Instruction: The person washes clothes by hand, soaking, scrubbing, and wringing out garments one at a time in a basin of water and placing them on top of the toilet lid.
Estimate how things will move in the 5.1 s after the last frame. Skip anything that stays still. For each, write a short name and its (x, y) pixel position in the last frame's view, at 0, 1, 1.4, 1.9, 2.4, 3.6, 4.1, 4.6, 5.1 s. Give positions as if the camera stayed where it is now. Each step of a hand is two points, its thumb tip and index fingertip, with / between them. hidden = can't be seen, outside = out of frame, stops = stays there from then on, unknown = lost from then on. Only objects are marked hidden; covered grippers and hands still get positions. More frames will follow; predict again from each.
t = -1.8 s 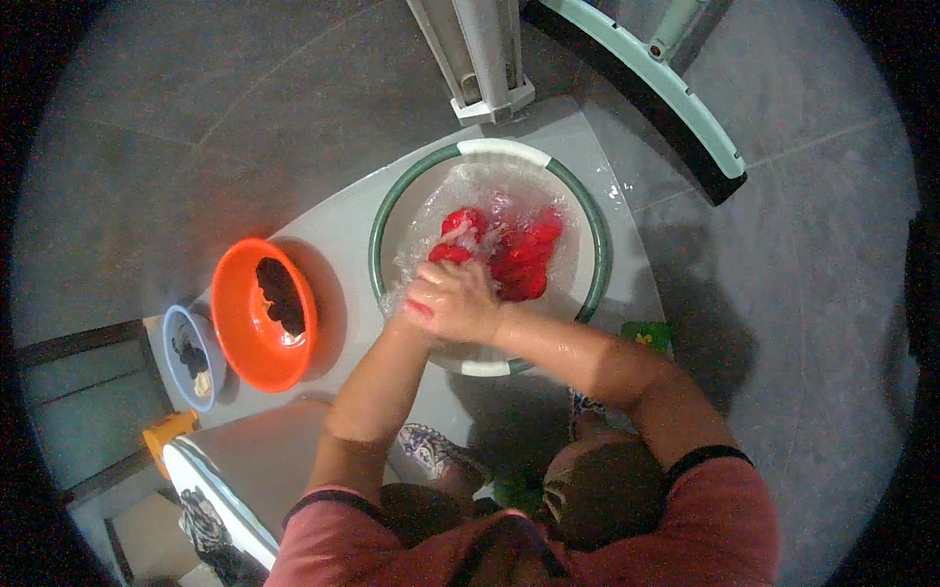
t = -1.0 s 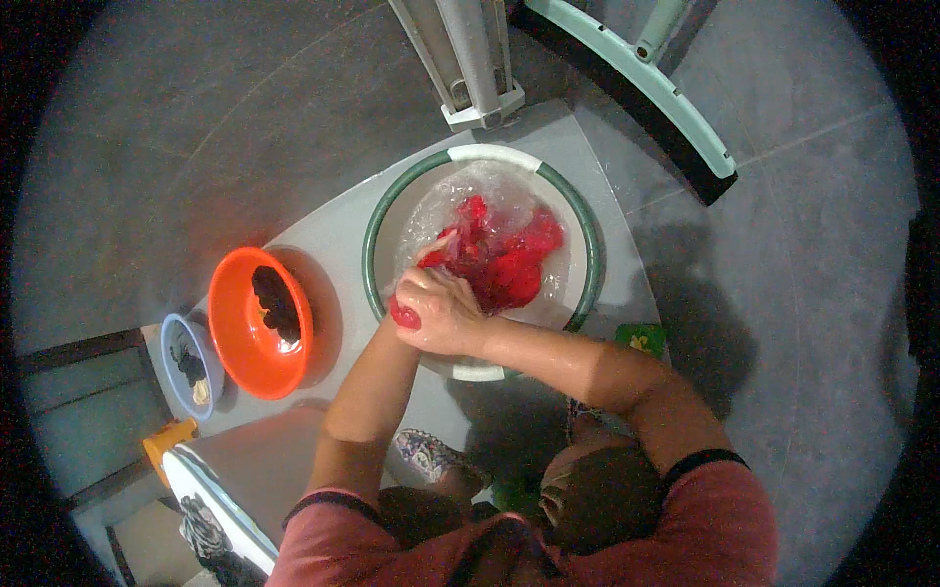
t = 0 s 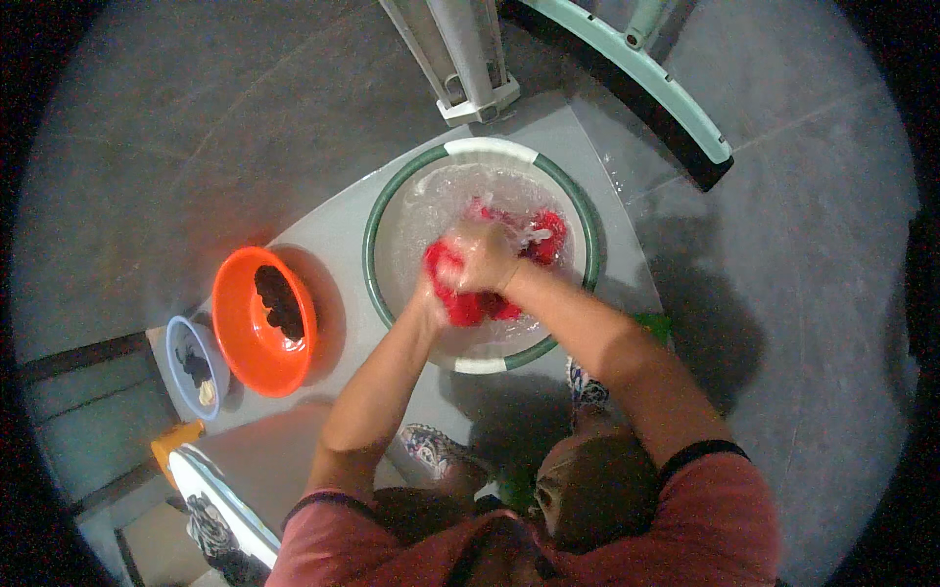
red garment: (473, 291) (485, 296) (487, 289) (457, 307) (478, 250) (476, 273) (504, 280) (484, 285) (472, 290)
left hand: (470, 253)/(490, 251) (473, 295)/(474, 278) (475, 311)/(475, 334) (423, 337)/(429, 324) (452, 256)/(441, 247) (444, 232)/(471, 236) (485, 250)/(506, 257) (446, 247)/(462, 244) (471, 239)/(494, 243)
right hand: (451, 257)/(459, 246) (471, 255)/(479, 247) (437, 408)/(420, 392) (525, 300)/(507, 276) (500, 236)/(508, 201) (478, 257)/(478, 242) (484, 216)/(486, 213) (489, 248)/(485, 236) (450, 239)/(457, 230)

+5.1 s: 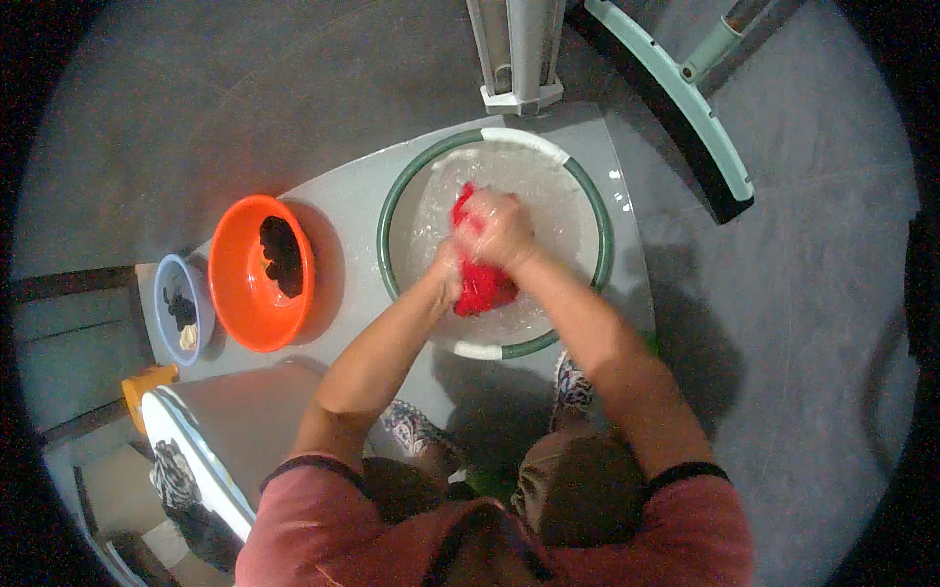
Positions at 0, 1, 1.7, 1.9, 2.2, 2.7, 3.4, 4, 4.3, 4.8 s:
red garment: (479, 276) (486, 240) (505, 279) (504, 294) (482, 269) (483, 254) (469, 219) (395, 205) (488, 218) (480, 240)
left hand: (486, 227)/(507, 235) (493, 228)/(512, 235) (491, 266)/(479, 239) (525, 270)/(501, 242) (458, 229)/(455, 213) (433, 232)/(433, 198) (399, 228)/(391, 227) outside (459, 262)/(459, 236) (484, 214)/(476, 204)
right hand: (467, 223)/(475, 215) (439, 275)/(449, 262) (543, 271)/(557, 263) (525, 254)/(538, 205) (513, 254)/(540, 214) (564, 243)/(561, 224) (588, 129)/(596, 115) (417, 67)/outside (531, 241)/(510, 209) (493, 253)/(479, 192)

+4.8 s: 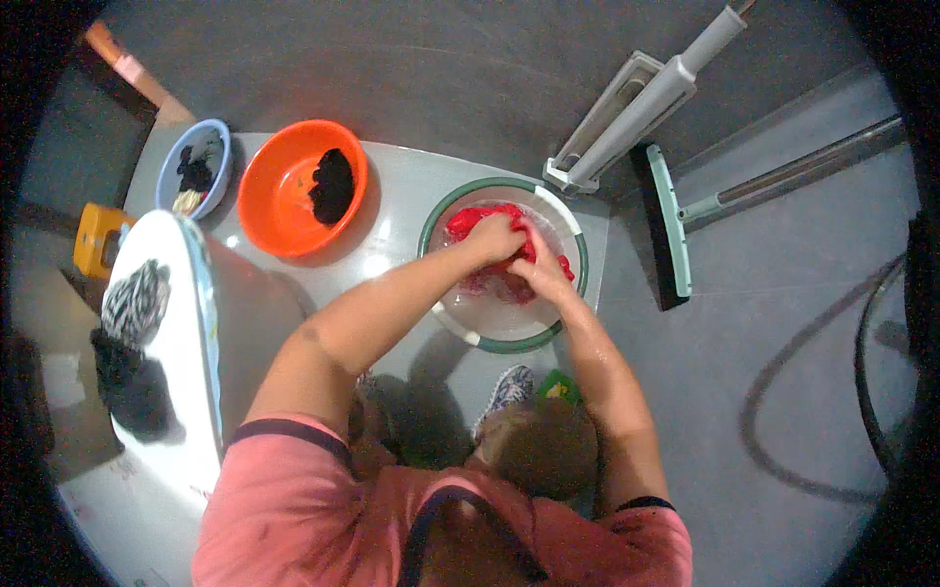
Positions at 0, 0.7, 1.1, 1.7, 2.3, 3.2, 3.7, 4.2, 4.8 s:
red garment: (514, 252) (702, 159) (664, 237) (488, 318) (484, 305) (474, 252) (482, 259) (526, 344) (533, 308)
left hand: (529, 237)/(521, 230) (602, 262)/(574, 131) (572, 184)/(549, 175) (541, 272)/(543, 261) (487, 246)/(512, 255) (503, 250)/(516, 248) (505, 261)/(517, 269) (508, 304)/(523, 314) (560, 315)/(547, 294)

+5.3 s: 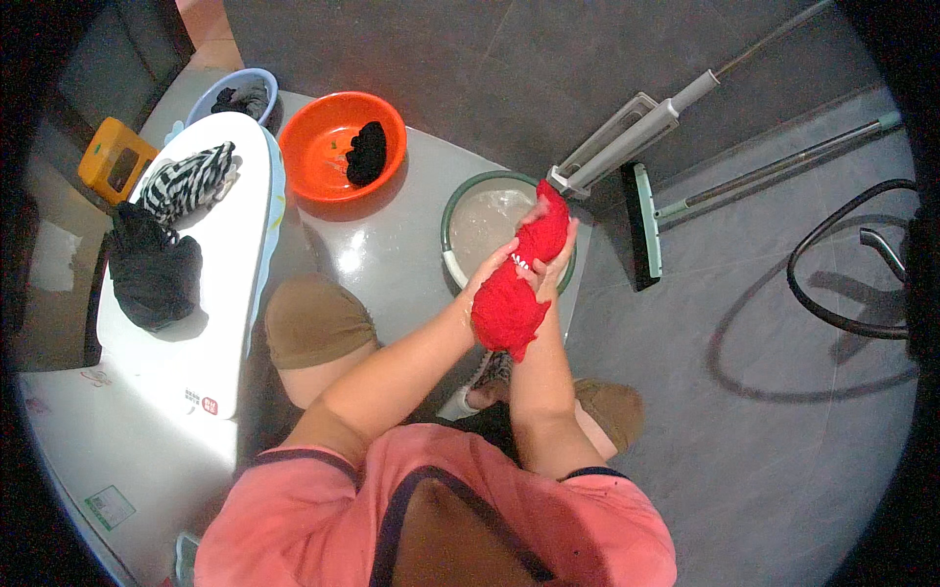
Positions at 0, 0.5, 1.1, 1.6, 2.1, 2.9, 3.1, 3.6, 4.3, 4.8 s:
red garment: (521, 279) (493, 270) (482, 309) (490, 313) (483, 334) (454, 198) (314, 97) (163, 239) (183, 242) (183, 242)
black garment with white print: (366, 153) (366, 153) (366, 153) (366, 153) (366, 153) (366, 153) (366, 153) (366, 153) (370, 153) (405, 121)
left hand: (518, 237)/(551, 250) (521, 288)/(514, 287) (525, 228)/(543, 249) (527, 232)/(560, 257) (537, 283)/(534, 291) (449, 65)/(466, 76) (254, 17)/(276, 24) (106, 197)/(104, 194) (371, 170)/(355, 149) (416, 143)/(400, 131)
right hand: (577, 219)/(546, 204) (491, 234)/(500, 231) (557, 206)/(527, 221) (583, 225)/(559, 206) (499, 249)/(501, 246) (548, 181)/(498, 174) (457, 236)/(425, 195) (509, 196)/(491, 190) (520, 290)/(518, 290) (530, 260)/(523, 262)

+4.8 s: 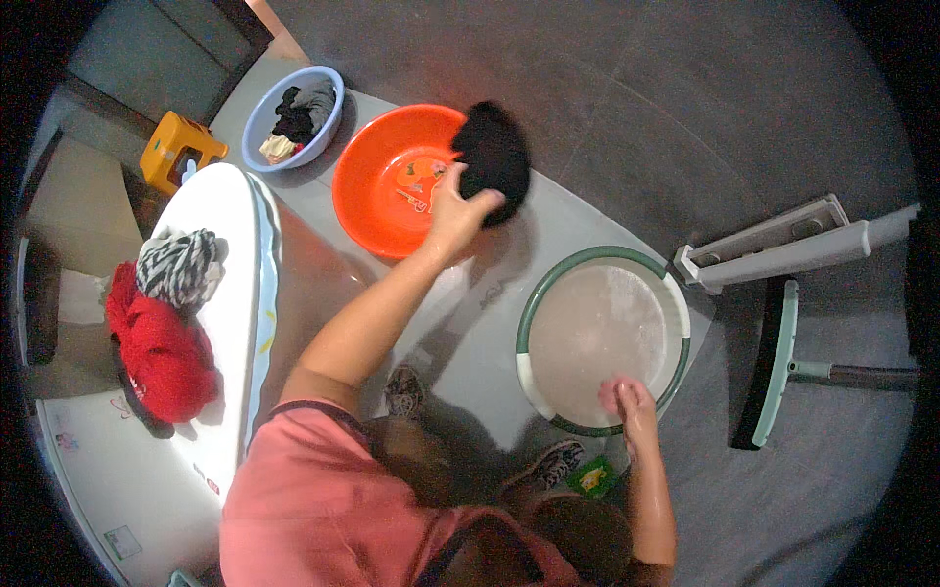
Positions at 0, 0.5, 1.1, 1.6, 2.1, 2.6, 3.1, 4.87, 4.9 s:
black garment with white print: (493, 161) (625, 345) (601, 336) (582, 320) (567, 331) (580, 342) (578, 352) (581, 346) (580, 343)
left hand: (502, 202)/(483, 177) (555, 311)/(547, 325) (548, 364)/(556, 352) (610, 329)/(618, 333) (553, 300)/(544, 309) (563, 296)/(561, 294) (575, 339)/(580, 310) (582, 322)/(578, 294) (575, 320)/(573, 288)
right hand: (624, 384)/(617, 377) (649, 377)/(665, 357) (594, 353)/(611, 328) (570, 342)/(588, 331) (621, 344)/(634, 334) (653, 347)/(650, 341) (622, 345)/(641, 328) (621, 319)/(638, 313) (608, 322)/(632, 311)

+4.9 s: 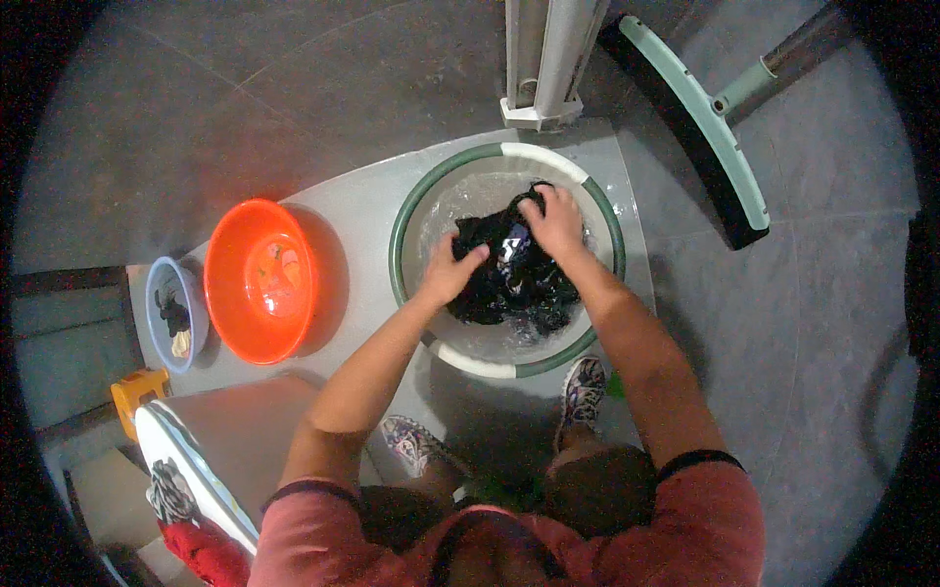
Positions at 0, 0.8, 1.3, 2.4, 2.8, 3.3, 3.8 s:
black garment with white print: (510, 270) (525, 273) (533, 248) (484, 268) (504, 258) (492, 286) (496, 251)
left hand: (480, 258)/(455, 233) (504, 247)/(499, 251) (464, 255)/(435, 228) (485, 258)/(458, 243) (466, 242)/(483, 244) (477, 253)/(450, 219) (454, 234)/(472, 235)
right hand: (513, 232)/(529, 201) (558, 231)/(567, 216) (488, 261)/(479, 221) (512, 257)/(515, 226) (426, 302)/(436, 285) (505, 255)/(512, 229) (434, 282)/(446, 268)

